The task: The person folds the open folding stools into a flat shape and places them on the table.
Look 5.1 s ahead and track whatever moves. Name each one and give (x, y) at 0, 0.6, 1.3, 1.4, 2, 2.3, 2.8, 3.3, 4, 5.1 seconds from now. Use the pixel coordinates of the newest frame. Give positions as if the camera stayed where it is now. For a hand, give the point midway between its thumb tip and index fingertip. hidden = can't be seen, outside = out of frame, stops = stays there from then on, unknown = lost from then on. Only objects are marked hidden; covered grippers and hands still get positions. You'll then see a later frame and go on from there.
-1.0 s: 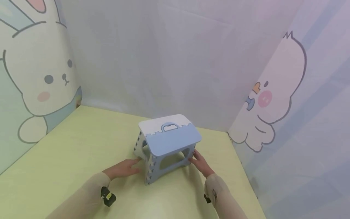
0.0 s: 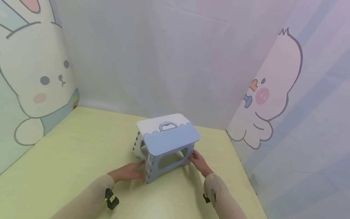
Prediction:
left hand: (144, 170) (144, 170) (143, 166) (143, 166) (142, 164) (141, 164) (141, 164) (140, 167) (141, 169) (140, 171)
right hand: (190, 155) (190, 155) (190, 157) (190, 157) (190, 162) (190, 164) (188, 167) (183, 169) stops

